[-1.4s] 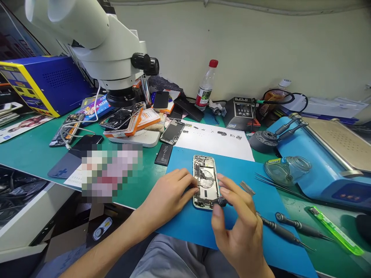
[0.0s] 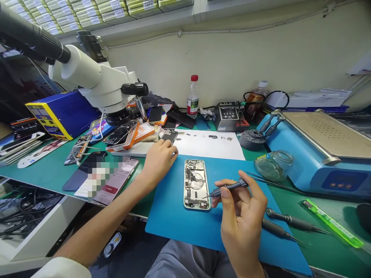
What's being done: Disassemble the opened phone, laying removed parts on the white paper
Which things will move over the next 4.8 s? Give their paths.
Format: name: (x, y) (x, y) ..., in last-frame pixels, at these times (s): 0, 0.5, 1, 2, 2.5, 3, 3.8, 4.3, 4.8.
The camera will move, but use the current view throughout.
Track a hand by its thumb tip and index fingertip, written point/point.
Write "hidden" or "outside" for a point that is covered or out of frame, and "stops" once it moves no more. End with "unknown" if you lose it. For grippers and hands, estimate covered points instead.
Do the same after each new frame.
slim silver-grey screwdriver: (228, 188) (228, 188) (227, 187) (217, 187) (215, 187) (210, 190) (213, 193) (209, 192) (211, 190)
left hand: (175, 152)/(175, 155) (176, 155)/(176, 157) (173, 151)/(175, 154) (189, 188)/(189, 190) (189, 187)/(190, 190) (189, 187)/(190, 190) (187, 184)/(188, 186) stops
right hand: (221, 189)/(236, 172) (221, 190)/(235, 173) (221, 189)/(235, 171) (212, 191)/(219, 170) (211, 192)/(218, 171) (208, 192)/(206, 174) (211, 196)/(206, 179) (213, 196)/(206, 177) (214, 196)/(211, 176)

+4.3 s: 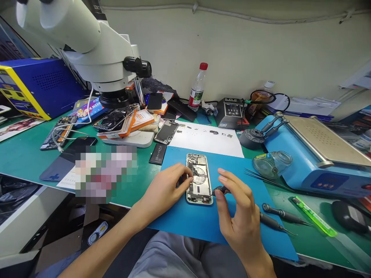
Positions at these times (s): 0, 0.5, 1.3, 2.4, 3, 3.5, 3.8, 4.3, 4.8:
opened phone chassis: (199, 178) (199, 178) (199, 178) (199, 178) (199, 179) (204, 177) (204, 177) (203, 175) (205, 172)
slim silver-grey screwdriver: (220, 190) (222, 187) (247, 187) (247, 186) (227, 186) (255, 195) (301, 198) (278, 194) (282, 194)
left hand: (191, 177)/(192, 180) (194, 179)/(195, 181) (194, 167)/(193, 168) (177, 146)/(177, 149) (187, 180)/(189, 173) (198, 180)/(192, 165) (197, 181)/(196, 172) (195, 182)/(195, 171) (196, 180)/(198, 167)
right hand: (221, 193)/(222, 176) (222, 193)/(228, 175) (241, 186)/(259, 171) (247, 185)/(263, 170) (231, 178)/(230, 164) (276, 188)/(287, 169) (302, 199)/(291, 186) (276, 200)/(267, 188) (264, 217)/(259, 205)

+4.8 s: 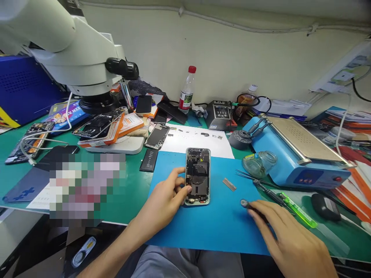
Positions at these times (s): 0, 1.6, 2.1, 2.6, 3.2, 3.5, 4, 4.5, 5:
opened phone chassis: (198, 176) (198, 196) (198, 196) (198, 196) (202, 196) (204, 188) (201, 179) stops
thick dark grey screwdriver: (260, 214) hidden hidden hidden (240, 212) (237, 203) (232, 193) (224, 190) (209, 186)
left hand: (190, 186)/(191, 172) (172, 152)/(170, 154) (172, 152)/(171, 153) (166, 158)/(165, 163) (190, 193)/(196, 186) (193, 190)/(195, 170) (195, 185)/(193, 169) (196, 189)/(191, 169) (198, 191)/(193, 169)

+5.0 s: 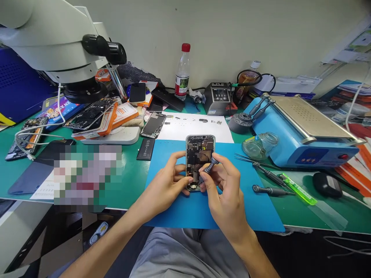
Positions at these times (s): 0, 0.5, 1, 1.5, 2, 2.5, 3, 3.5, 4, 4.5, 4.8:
thick dark grey screwdriver: (207, 171) (200, 166) (200, 166) (201, 166) (204, 163) (214, 166) (222, 166) (217, 165) (215, 166) stops
left hand: (195, 176)/(190, 155) (193, 175)/(192, 154) (192, 177)/(193, 155) (192, 175)/(192, 151) (190, 176)/(196, 175) (194, 179)/(198, 182) stops
right hand: (204, 175)/(212, 154) (197, 171)/(199, 152) (201, 168)/(198, 149) (208, 167)/(203, 147) (201, 167)/(207, 147) (215, 165)/(230, 148) (219, 165)/(233, 149) (212, 168)/(220, 150) (211, 167)/(216, 148) (212, 168)/(217, 149) (209, 167)/(213, 146)

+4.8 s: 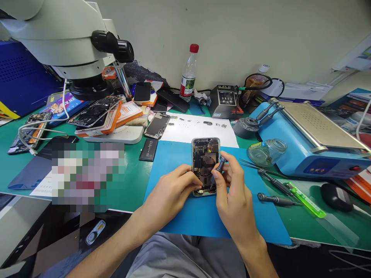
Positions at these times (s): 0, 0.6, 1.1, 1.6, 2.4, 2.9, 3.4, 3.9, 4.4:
opened phone chassis: (206, 167) (206, 165) (206, 166) (207, 167) (210, 176) (205, 180) stops
thick dark grey screwdriver: (218, 171) (209, 165) (210, 165) (213, 165) (241, 176) (248, 177) (246, 177) (242, 176) (241, 176)
left hand: (196, 183)/(201, 188) (195, 182)/(200, 189) (196, 181)/(201, 189) (196, 183)/(201, 189) (206, 188)/(206, 191) (196, 162)/(195, 166) (167, 145)/(168, 148) (166, 145)/(169, 149) (162, 146)/(165, 149)
right hand: (214, 172)/(219, 151) (209, 168)/(205, 151) (213, 169)/(209, 149) (213, 168)/(213, 150) (241, 172)/(259, 158) (248, 174)/(266, 160) (247, 173)/(263, 158) (243, 174)/(258, 158) (240, 173)/(255, 157)

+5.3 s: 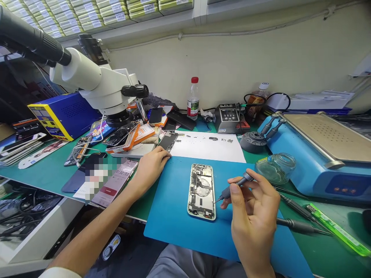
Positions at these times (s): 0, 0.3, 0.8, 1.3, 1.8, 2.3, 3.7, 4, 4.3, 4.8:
thick dark grey screwdriver: (232, 188) (233, 189) (233, 189) (233, 189) (233, 189) (239, 181) (228, 179) stops
left hand: (168, 155)/(171, 159) (171, 156)/(174, 160) (171, 155)/(174, 157) (177, 161)/(180, 162) (177, 158)/(180, 159) (177, 180)/(178, 183) (168, 157)/(167, 160) (163, 160)/(161, 165) (165, 158)/(163, 164) (171, 161)/(171, 163)
right hand: (232, 185)/(245, 171) (232, 186)/(246, 171) (232, 185)/(246, 171) (232, 185)/(246, 170) (233, 186)/(246, 170) (237, 181)/(237, 169) (227, 180)/(225, 170) stops

